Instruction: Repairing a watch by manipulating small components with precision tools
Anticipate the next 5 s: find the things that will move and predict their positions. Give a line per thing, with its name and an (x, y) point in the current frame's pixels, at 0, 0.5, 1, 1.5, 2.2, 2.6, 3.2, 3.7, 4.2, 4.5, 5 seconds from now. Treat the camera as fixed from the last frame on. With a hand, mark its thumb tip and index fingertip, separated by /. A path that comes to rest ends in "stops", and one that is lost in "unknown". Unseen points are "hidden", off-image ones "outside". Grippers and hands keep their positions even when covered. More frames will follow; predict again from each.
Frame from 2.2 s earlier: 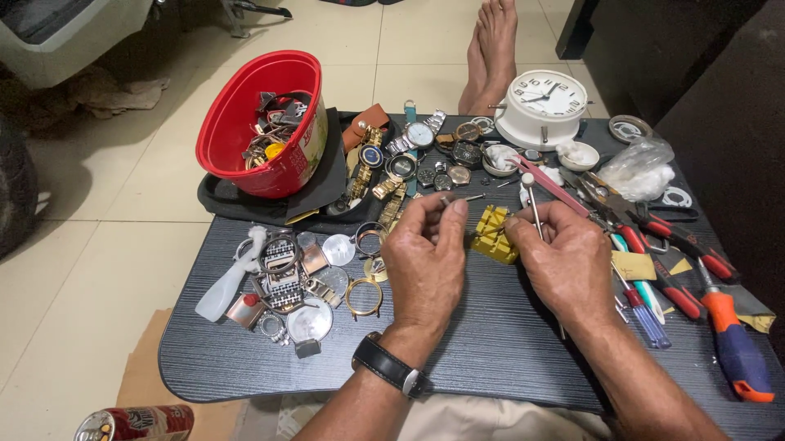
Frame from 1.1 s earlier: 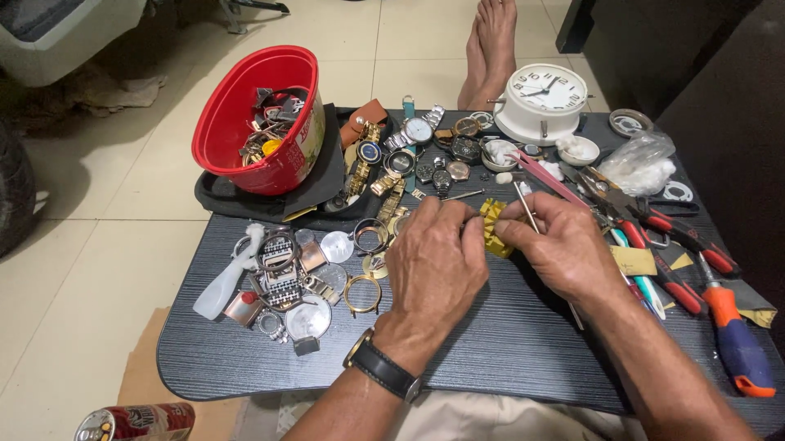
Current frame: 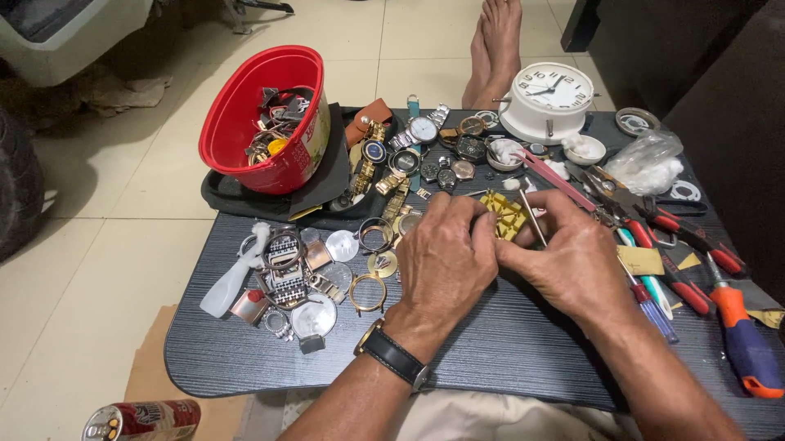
yellow watch band holder block: (504, 217) (502, 221) (500, 210) (505, 257) (495, 265) (496, 250) (502, 241) (495, 238) stops
small watchmaker's hammer: (537, 229) (546, 227) (522, 231) (577, 245) (551, 246) (545, 250) (533, 235) (531, 229) stops
silver watch band piece: (483, 218) (490, 221) hidden hidden hidden hidden hidden (478, 232) (485, 234) stops
left hand: (483, 217)/(482, 218) (470, 214)/(474, 221) (467, 214)/(470, 219) (452, 198)/(450, 204) (454, 199)/(450, 205) (463, 203)/(468, 207) (484, 230)/(492, 222) (478, 237)/(475, 228) (468, 240)/(473, 236) (473, 243)/(475, 240) (471, 246)/(471, 244)
right hand: (491, 248)/(518, 207) (497, 244)/(514, 212) (500, 240)/(502, 214) (532, 260)/(528, 239) (521, 260)/(509, 248) (494, 278)/(515, 225) (499, 246)/(500, 223) (500, 241)/(502, 230) (502, 242)/(504, 223) (500, 243)/(502, 229) (507, 234)/(500, 226)

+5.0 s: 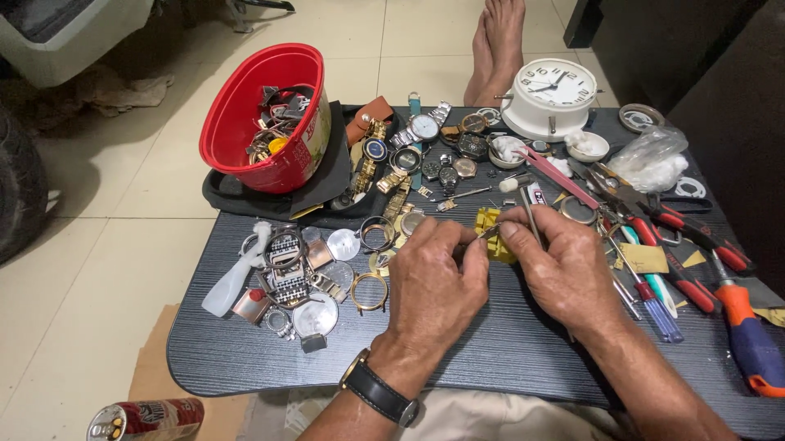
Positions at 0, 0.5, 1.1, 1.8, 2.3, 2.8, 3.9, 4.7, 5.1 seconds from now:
small watchmaker's hammer: (532, 224) (525, 227) (532, 221) (540, 218) (546, 214) (545, 213) (538, 218) stops
silver watch band piece: (487, 233) (484, 232) (487, 224) stops
left hand: (472, 243)/(472, 241) (466, 242)/(468, 240) (464, 228)/(466, 220) (480, 209)/(481, 206) (475, 192)/(479, 188) (489, 186)/(483, 197) (483, 206)/(457, 177) (473, 195)/(476, 190) (472, 194)/(481, 196)
right hand: (508, 231)/(501, 223) (505, 234)/(499, 221) (509, 231)/(508, 223) (510, 221)/(518, 219) (521, 216)/(525, 216) (521, 217)/(524, 215) (509, 224)/(517, 222) stops

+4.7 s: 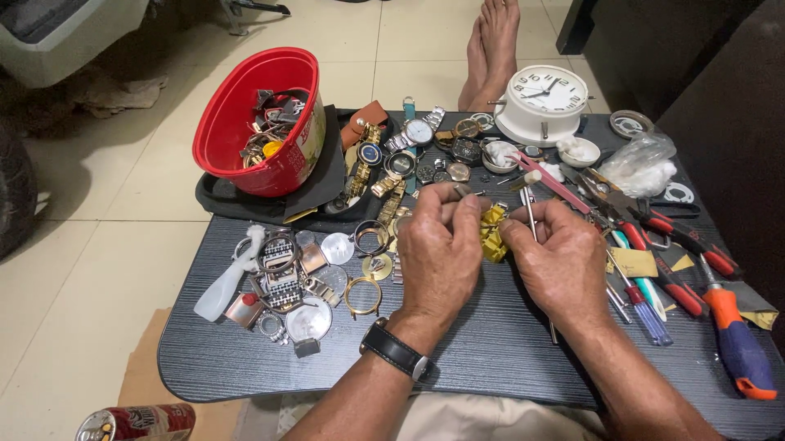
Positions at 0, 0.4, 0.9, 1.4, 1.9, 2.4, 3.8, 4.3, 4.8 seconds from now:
small watchmaker's hammer: (532, 222) (532, 221) (532, 221) (532, 222) (532, 222) (532, 216) (541, 207) (552, 194) (529, 223)
thin metal pin punch: (466, 192) (471, 192) (472, 193) (474, 194) (475, 193) (481, 196) (503, 205) stops
left hand: (469, 199)/(472, 194) (468, 198)/(477, 201) (471, 200)/(478, 201) (471, 202)/(478, 202) (468, 200)/(477, 201) (481, 203)/(481, 198) (494, 216)/(494, 207) (491, 219)/(491, 208) (488, 213)/(492, 207)
right hand: (511, 231)/(515, 224) (509, 229)/(515, 223) (509, 229)/(513, 224) (511, 229)/(515, 224) (509, 230)/(513, 225) (517, 220)/(514, 220) (548, 222)/(553, 203) (561, 206)/(560, 188) (515, 239)/(523, 229)

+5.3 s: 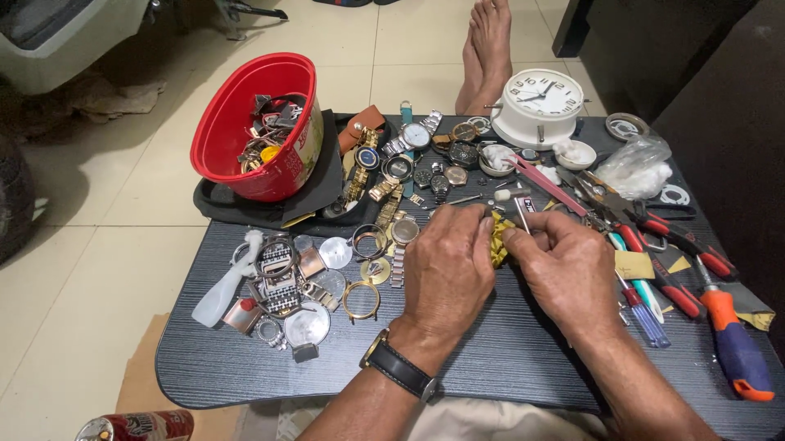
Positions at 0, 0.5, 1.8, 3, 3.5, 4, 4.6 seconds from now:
small watchmaker's hammer: (526, 225) (546, 204) (548, 190) (524, 225) (526, 214) (538, 195) (529, 218)
left hand: (484, 217)/(484, 212) (487, 224)/(488, 213) (484, 226)/(488, 214) (480, 214)/(486, 204) (482, 218)/(487, 209) (482, 225)/(485, 215) (466, 237)/(478, 204)
right hand: (510, 240)/(517, 229) (557, 222)/(552, 192) (550, 204)/(549, 191) (514, 240)/(521, 226) (529, 225)/(524, 209) (548, 211)/(541, 186) (519, 235)/(526, 222)

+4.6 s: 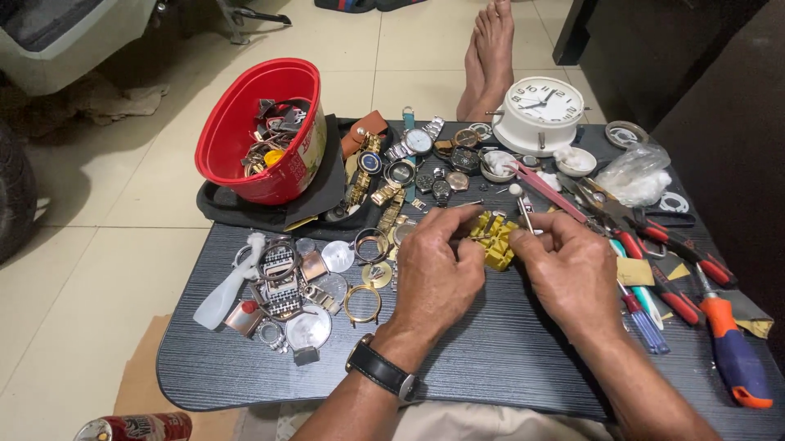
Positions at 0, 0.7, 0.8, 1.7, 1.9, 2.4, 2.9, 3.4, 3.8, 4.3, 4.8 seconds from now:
small watchmaker's hammer: (529, 224) (531, 225) (530, 226) (525, 226) (530, 227) (538, 229) (534, 229) (531, 228) (551, 217) (545, 214) (529, 226)
silver watch band piece: (487, 225) (486, 222) (488, 222) (486, 221) (484, 219) (490, 223) (490, 225) (491, 229) (480, 219) stops
left hand: (465, 242)/(478, 209) (468, 237)/(478, 224) (472, 237)/(479, 219) (472, 203)/(476, 204) (467, 199)/(472, 203) (468, 201)/(471, 204) (473, 203)/(475, 204) (475, 205)/(477, 206) (460, 197)/(460, 196) (449, 193)/(452, 193) (452, 196)/(452, 194)
right hand: (519, 240)/(526, 227) (521, 240)/(528, 227) (522, 241)/(528, 227) (531, 247)/(524, 219) (521, 245)/(524, 225) (514, 232)/(510, 224) (510, 237)/(506, 230) (513, 243)/(508, 244) (531, 227)/(526, 232) (515, 220)/(514, 218) (508, 236)/(507, 227)

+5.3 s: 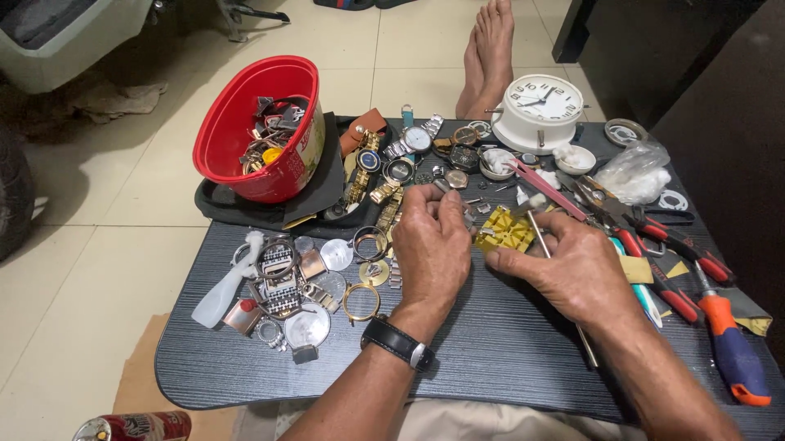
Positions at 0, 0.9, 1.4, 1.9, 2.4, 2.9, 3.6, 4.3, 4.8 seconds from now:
yellow watch band holder block: (504, 233) (512, 228) (502, 232) (516, 226) (516, 226) (516, 226) (516, 226) (504, 239) (520, 256)
small watchmaker's hammer: (542, 244) (539, 239) (535, 240) (556, 225) (571, 223) (580, 224) (578, 229) (562, 230) (580, 253)
silver watch band piece: (471, 216) (477, 218) (475, 216) (520, 225) (524, 234) (528, 236) (525, 234) (550, 219) hidden
left hand: (449, 196)/(448, 193) (457, 199)/(462, 201) (452, 196)/(455, 198) (506, 217)/(513, 216) (519, 240)/(525, 230) (522, 240)/(521, 235) (523, 246)/(523, 246) (470, 223)/(465, 202) (498, 260)/(498, 246)
right hand: (491, 258)/(535, 227) (501, 249)/(543, 215) (495, 254)/(529, 220) (531, 221)/(532, 220) (537, 214)/(541, 223) (550, 208)/(543, 218) (546, 215)/(541, 226) (544, 225)/(532, 244) (555, 249)/(555, 261)

